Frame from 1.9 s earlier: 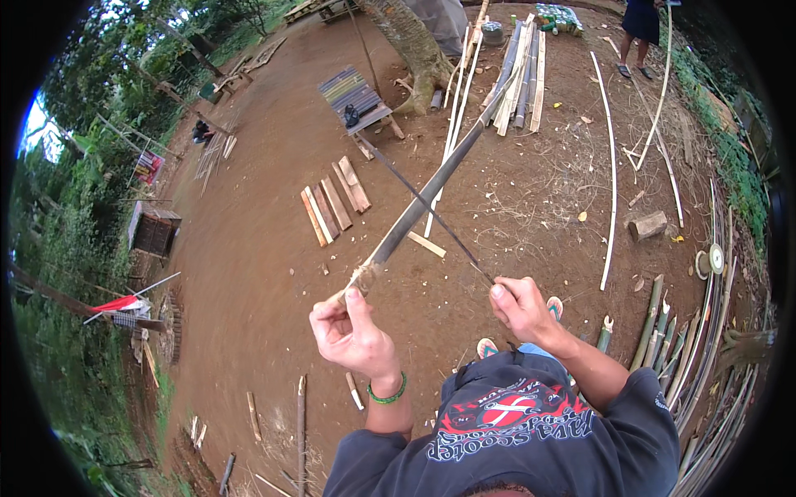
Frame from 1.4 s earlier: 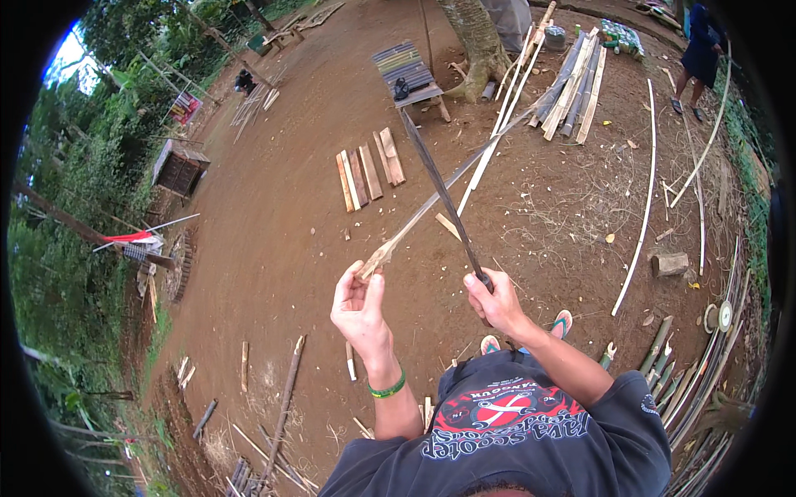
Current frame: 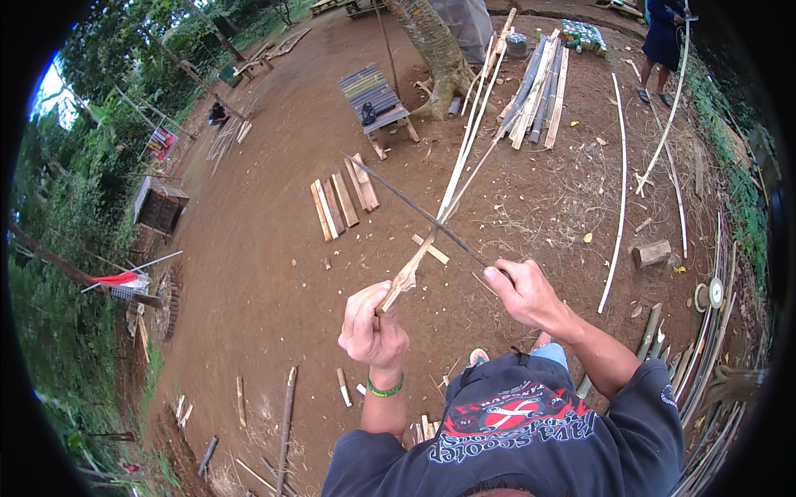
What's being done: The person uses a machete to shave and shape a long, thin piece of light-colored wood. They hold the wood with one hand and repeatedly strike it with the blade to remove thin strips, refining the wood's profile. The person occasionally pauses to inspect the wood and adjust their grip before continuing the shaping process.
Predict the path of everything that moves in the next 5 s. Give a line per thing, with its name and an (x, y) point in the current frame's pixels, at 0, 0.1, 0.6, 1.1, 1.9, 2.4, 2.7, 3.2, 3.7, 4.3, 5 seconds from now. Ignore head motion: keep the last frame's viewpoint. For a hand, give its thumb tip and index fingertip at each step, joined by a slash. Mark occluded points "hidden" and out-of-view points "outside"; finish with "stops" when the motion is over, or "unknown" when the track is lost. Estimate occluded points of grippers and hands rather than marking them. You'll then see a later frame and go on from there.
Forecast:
machete with dark blade: (429, 219) (390, 266) (448, 218) (426, 258) (522, 176) (518, 248) (519, 234) (520, 217) (404, 238) (478, 173) (494, 223)
long thin bamboo strip: (448, 214) (458, 212) (478, 195) (492, 176) (555, 151) (585, 145) (564, 136) (511, 161) (489, 169) (501, 153) (536, 143)
left hand: (399, 300)/(388, 293) (403, 303)/(390, 297) (416, 295)/(411, 292) (430, 301)/(418, 299) (504, 300)/(485, 304) (558, 319)/(532, 311) (493, 295)/(479, 276) (418, 283)/(403, 270) (411, 282)/(405, 274) (420, 276)/(417, 278) (443, 303)/(438, 293)
right hand: (482, 286)/(497, 295) (476, 308)/(492, 313) (504, 272)/(516, 291) (508, 286)/(524, 293) (573, 236)/(579, 249) (593, 264)/(592, 266) (599, 205)/(601, 226) (563, 269)/(566, 282) (486, 279)/(499, 287) (516, 215)/(522, 238) (548, 242)/(556, 244)

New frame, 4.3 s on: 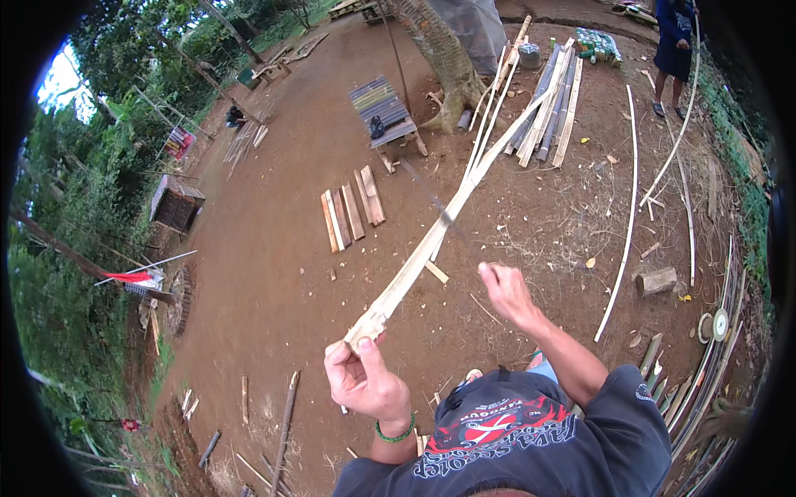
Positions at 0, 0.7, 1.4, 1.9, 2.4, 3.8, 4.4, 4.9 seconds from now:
machete with dark blade: (448, 220) (459, 272) (580, 256) (591, 232) (500, 231) (437, 216) (486, 138) (515, 139)
long thin bamboo strip: (445, 221) (493, 203) (486, 167) (479, 169) (528, 192) (460, 152) (430, 168) (459, 162)
left hand: (348, 343)/(347, 343) (349, 377)/(349, 367) (296, 337)/(298, 313) (274, 331)/(291, 288) (338, 379)/(405, 335) (272, 315)/(324, 304) (268, 307)/(309, 296) (299, 317)/(355, 299)
right hand: (482, 266)/(490, 286) (515, 294)/(527, 294) (592, 287)/(591, 307) (599, 280)/(600, 296) (550, 289)/(553, 297) (474, 253)/(480, 260) (468, 166)/(465, 171) (510, 194)/(515, 199)

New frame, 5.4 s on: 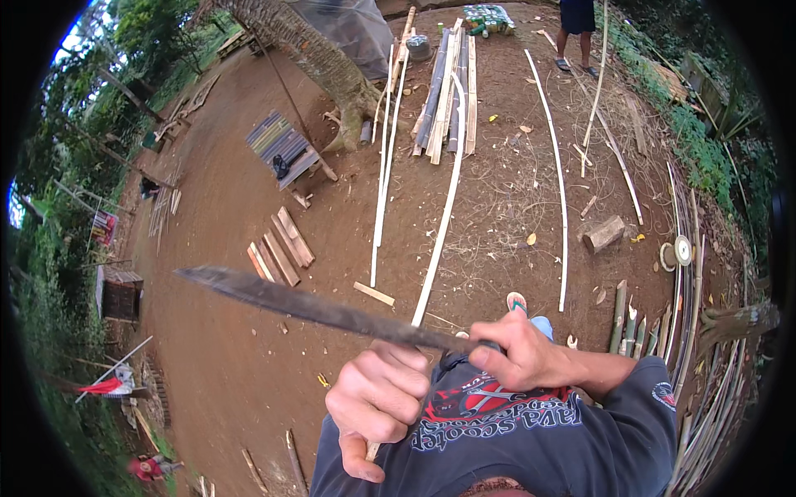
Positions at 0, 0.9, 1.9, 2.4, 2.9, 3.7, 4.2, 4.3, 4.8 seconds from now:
machete with dark blade: (342, 318) (377, 284) (407, 192) (419, 158) (390, 187) (363, 253) (442, 190) (403, 219) (488, 199)
long thin bamboo strip: (435, 255) (445, 235) (444, 194) (373, 215) (348, 276) (363, 239) (395, 223) (375, 216) (346, 219)
left hand: (373, 476)/(393, 424) (359, 468)/(376, 422) (317, 463)/(341, 423) (250, 452)/(289, 422) (260, 452)/(262, 411) (254, 424)/(316, 423) (253, 429)/(313, 430) (254, 435)/(315, 433) (259, 421)/(251, 371)
right hand: (470, 357)/(485, 357) (466, 318)/(489, 320) (518, 192)/(532, 222) (415, 197)/(413, 213) (368, 219)/(389, 227) (417, 280)/(433, 289) (456, 210)/(468, 234) (442, 249)/(455, 265) (506, 220)/(511, 247)

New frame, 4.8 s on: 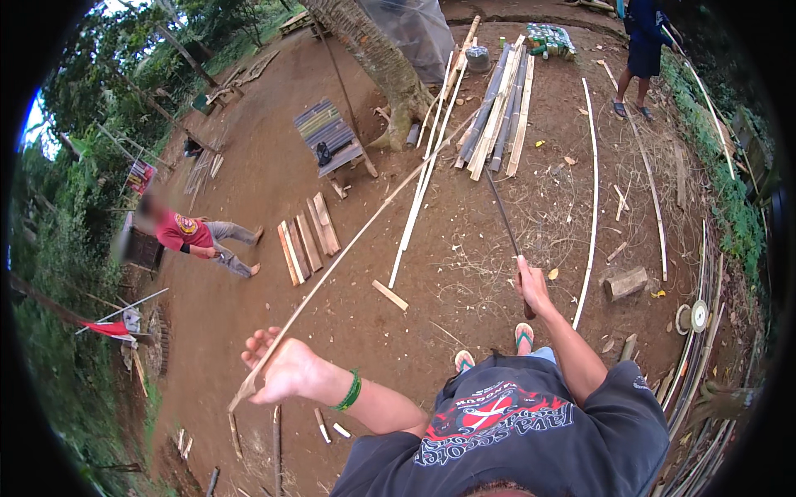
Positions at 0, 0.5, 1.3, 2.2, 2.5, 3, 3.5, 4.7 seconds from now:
machete with dark blade: (509, 232) (524, 255) hidden hidden (474, 205) (475, 205) (395, 319) (461, 262)
long thin bamboo strip: (361, 234) (363, 209) (434, 242) (484, 233) (493, 253) (470, 282) (461, 297) (454, 259)
left hand: (245, 398)/(248, 354) (226, 334)/(219, 305) (314, 394)/(350, 381) (349, 453)/(381, 443) (369, 479)/(400, 464) (436, 468)/(434, 415) (364, 389)/(384, 404) (342, 384)/(369, 401)
right hand: (522, 257)/(522, 284) (531, 284)/(529, 308) (482, 257)/(494, 280) (520, 260)/(526, 278) (493, 277)/(487, 281) (466, 270)/(474, 288) (476, 351)/(488, 349) (507, 301)/(519, 316)

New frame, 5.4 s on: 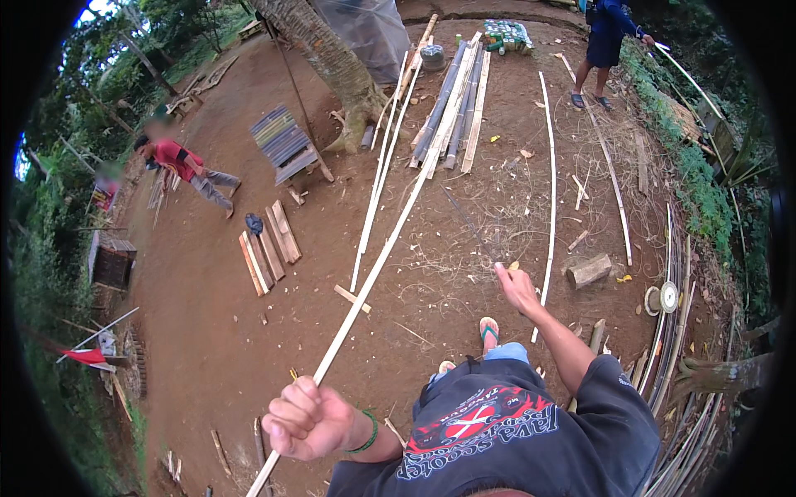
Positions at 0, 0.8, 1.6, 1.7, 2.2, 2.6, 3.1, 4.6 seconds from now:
machete with dark blade: (479, 236) (515, 298) (436, 299) (389, 363) (470, 272) (392, 367) (391, 335) (356, 327)
long thin bamboo strip: (377, 268) (336, 355) (376, 361) (376, 347) (383, 319) (432, 317) (385, 293) (372, 271)
left hand: (272, 423)/(299, 431) (235, 442)/(265, 452) (285, 456)/(304, 463) (276, 458)/(300, 467) (252, 494)/(278, 487) (293, 432)/(323, 445) (261, 402)/(289, 420) (249, 408)/(282, 401)
right hand: (499, 264)/(508, 288) (519, 351)/(516, 365) (468, 337)/(484, 346) (449, 373)/(465, 369) (490, 302)/(497, 314) (460, 377)/(474, 369) (448, 348)/(465, 344) (419, 333)/(437, 333)

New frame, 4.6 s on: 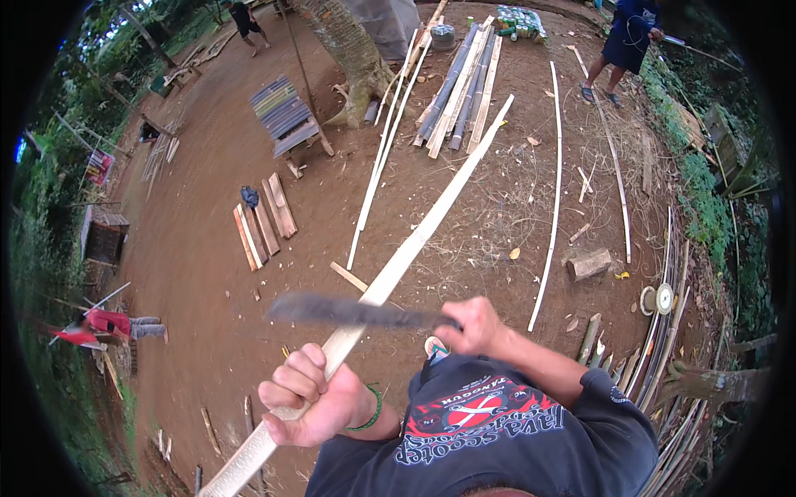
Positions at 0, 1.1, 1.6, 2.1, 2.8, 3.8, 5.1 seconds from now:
machete with dark blade: (367, 316) (419, 247) (428, 259) (422, 233) (403, 230) (363, 231) (452, 189)
long thin bamboo strip: (400, 261) (433, 226) (450, 205) (453, 181) (410, 175) (324, 198) (344, 222)
left hand: (262, 418)/(296, 406) (275, 427)/(299, 421) (258, 453)/(297, 439) (248, 432)/(286, 419) (218, 344)/(246, 350) (192, 328)/(210, 332) (159, 367)/(182, 370)
right hand: (435, 325)/(451, 323) (463, 272)/(472, 280) (478, 238)/(486, 241) (474, 249)/(490, 254) (447, 233)/(460, 239) (400, 237)/(419, 240) (458, 199)/(458, 225)

